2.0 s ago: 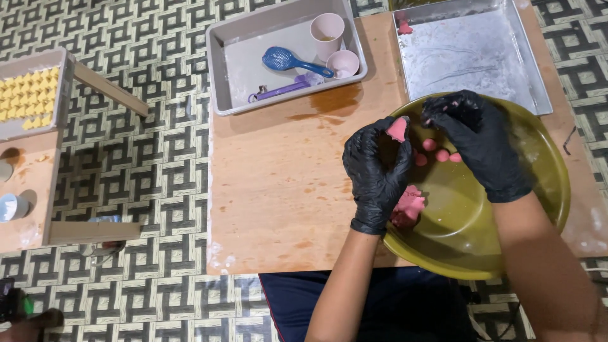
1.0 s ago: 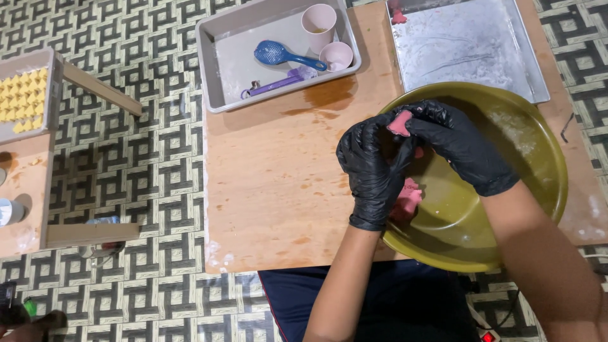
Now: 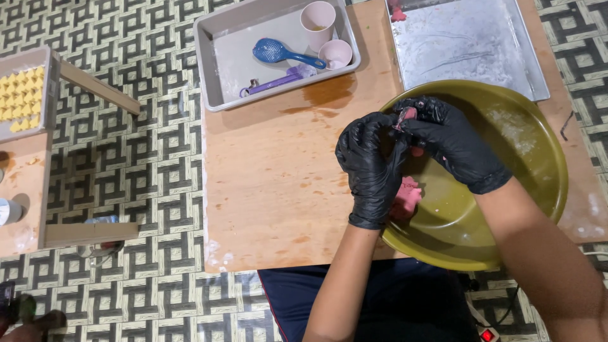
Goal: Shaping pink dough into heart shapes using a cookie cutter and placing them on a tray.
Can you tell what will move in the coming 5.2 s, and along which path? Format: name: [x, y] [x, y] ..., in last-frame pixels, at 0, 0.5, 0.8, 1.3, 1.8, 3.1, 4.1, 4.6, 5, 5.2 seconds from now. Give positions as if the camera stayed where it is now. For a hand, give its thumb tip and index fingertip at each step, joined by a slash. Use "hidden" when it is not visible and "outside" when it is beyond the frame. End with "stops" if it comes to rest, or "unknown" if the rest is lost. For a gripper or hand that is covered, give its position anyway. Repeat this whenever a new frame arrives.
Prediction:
pink dough heart: [409, 116] [410, 116] [410, 117] [406, 120] [404, 117] [394, 119] [411, 124] stops
left hand: [404, 131]/[388, 120] [403, 133]/[391, 121] [404, 133]/[390, 121] [402, 131]/[388, 122] [406, 132]/[388, 119] [402, 132]/[376, 114] [412, 138]/[392, 116] [410, 137]/[394, 117] [408, 136]/[390, 117] [407, 133]/[386, 115]
right hand: [399, 122]/[398, 111] [397, 123]/[394, 111] [399, 122]/[397, 113] [403, 117]/[400, 110] [409, 112]/[402, 108] [395, 124]/[393, 110] [399, 120]/[399, 110] [406, 120]/[405, 112] [401, 120]/[401, 111] [400, 118]/[398, 110]

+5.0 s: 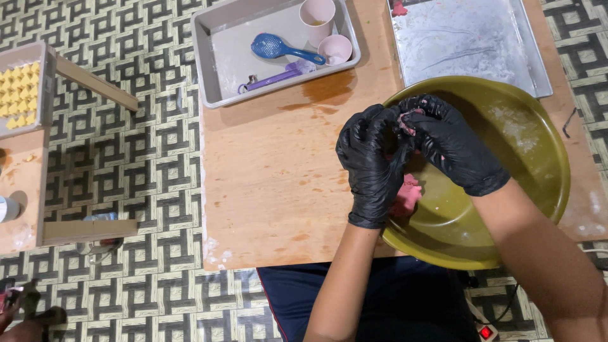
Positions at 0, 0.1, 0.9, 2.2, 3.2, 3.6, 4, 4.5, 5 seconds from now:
small metal cookie cutter: [409, 122] [408, 121] [408, 123] [406, 125] [408, 127] [407, 126] [407, 125] [391, 120] [389, 119]
pink dough heart: [410, 121] [409, 120] [411, 118] [405, 124] [404, 128] [401, 128] [397, 129] [407, 106] [427, 95]
left hand: [409, 133]/[391, 114] [408, 130]/[387, 111] [410, 133]/[394, 110] [416, 134]/[397, 111] [416, 134]/[400, 108] [417, 135]/[398, 110] [417, 132]/[398, 106] [405, 130]/[378, 109] [396, 127]/[372, 111]
right hand: [402, 117]/[402, 108] [401, 115]/[398, 107] [402, 120]/[400, 109] [399, 116]/[395, 106] [404, 122]/[398, 110] [407, 119]/[402, 110] [425, 114]/[416, 109] [429, 105]/[416, 90] [438, 92]/[428, 83]

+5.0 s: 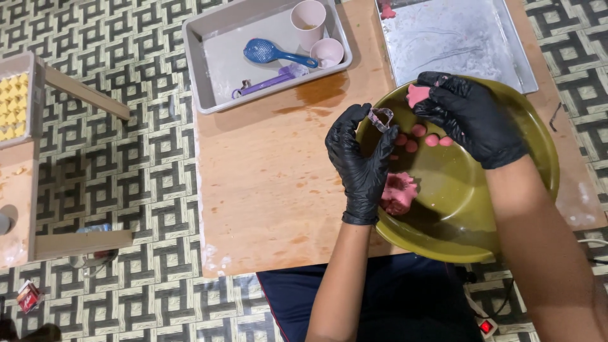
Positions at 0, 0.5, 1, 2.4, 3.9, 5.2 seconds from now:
small metal cookie cutter: [381, 119] [382, 119] [388, 122] [340, 128] [307, 128] [307, 128]
pink dough heart: [417, 94] [433, 87] [514, 47] [476, 71] [478, 142] [500, 181]
olive green plastic basin: [460, 169] [460, 169] [460, 169] [404, 179] [365, 174] [365, 174]
floured metal baking tray: [453, 39] [453, 39] [453, 39] [453, 39] [455, 58] [481, 108]
left hand: [389, 126]/[364, 111] [388, 126]/[367, 112] [396, 125]/[382, 114] [346, 136]/[334, 118] [312, 132]/[303, 118] [311, 132]/[301, 118]
right hand: [428, 91]/[417, 83] [448, 88]/[442, 70] [516, 57]/[518, 50] [482, 73]/[482, 66] [477, 135]/[477, 115] [504, 177]/[507, 152]

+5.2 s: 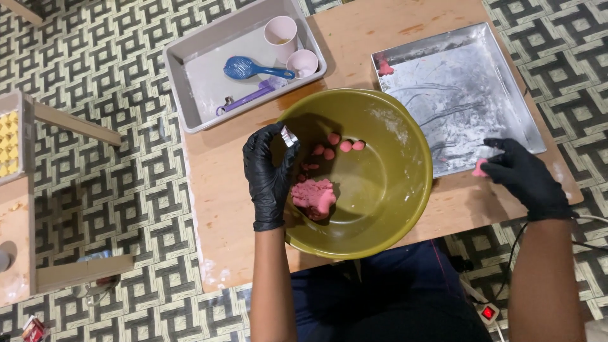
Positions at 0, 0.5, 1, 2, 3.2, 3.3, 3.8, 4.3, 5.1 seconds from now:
small metal cookie cutter: [288, 137] [287, 138] [287, 136] [287, 135] [304, 127] [304, 130] [301, 127] stops
pink dough heart: [481, 168] [410, 63] [395, 66] [397, 67] [389, 69] stops
round pink dough piece: [318, 150] [318, 150] [318, 150] [318, 150] hidden hidden hidden [335, 103] [336, 101]
left hand: [292, 140]/[282, 128] [295, 143]/[280, 129] [297, 140]/[282, 125] [288, 137]/[280, 126] [315, 136]/[298, 119] [314, 138]/[297, 120] [313, 138]/[294, 118] [310, 132]/[293, 116] [313, 136]/[296, 118]
right hand: [482, 164]/[483, 140] [409, 64]/[414, 50] [396, 66]/[397, 54] [404, 66]/[406, 59] [321, 157]/[319, 147] [314, 159]/[314, 145] [323, 149]/[321, 135] [332, 100]/[329, 94] [336, 88]/[332, 90]

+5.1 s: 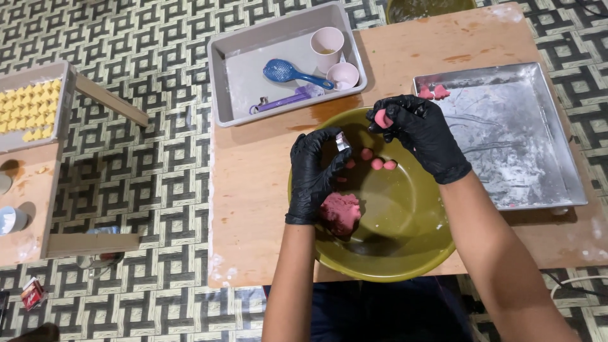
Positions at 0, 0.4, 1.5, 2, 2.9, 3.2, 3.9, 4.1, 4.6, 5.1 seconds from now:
round pink dough piece: [383, 119] [381, 116] [379, 115] [377, 113] [385, 111] [389, 107] [390, 109] [391, 109] [382, 107] [382, 108]
right hand: [387, 106]/[381, 107] [381, 108]/[379, 104] [375, 115]/[374, 106] [380, 110]/[377, 102] [379, 109]/[380, 101] [379, 108]/[382, 100] [390, 95]/[392, 98] [393, 95]/[393, 98] [388, 99]/[384, 98] [381, 103]/[380, 96]

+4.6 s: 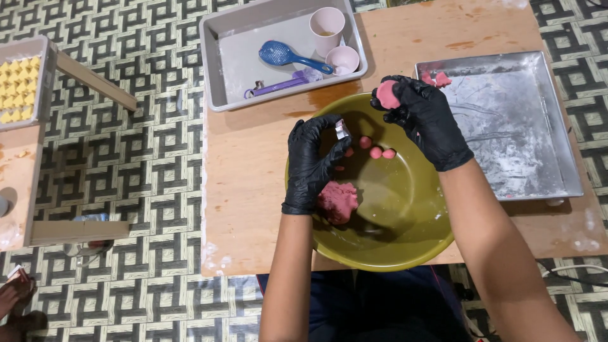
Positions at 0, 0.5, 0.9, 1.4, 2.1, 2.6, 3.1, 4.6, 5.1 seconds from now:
round pink dough piece: [388, 94] [387, 94] [384, 96] [381, 97] [385, 96] [368, 107] [351, 123] stops
left hand: [354, 138]/[339, 118] [354, 143]/[337, 119] [354, 144]/[338, 119] [354, 140]/[338, 112] [355, 142]/[337, 114] [352, 139]/[334, 111] [357, 131]/[344, 106] [352, 131]/[339, 108] [351, 129]/[340, 109]
right hand: [392, 86]/[388, 85] [385, 90]/[384, 82] [390, 89]/[384, 85] [386, 90]/[380, 88] [378, 98]/[378, 90] [361, 104]/[358, 103] [365, 108]/[351, 118] [375, 98]/[344, 107] [377, 99]/[344, 108]

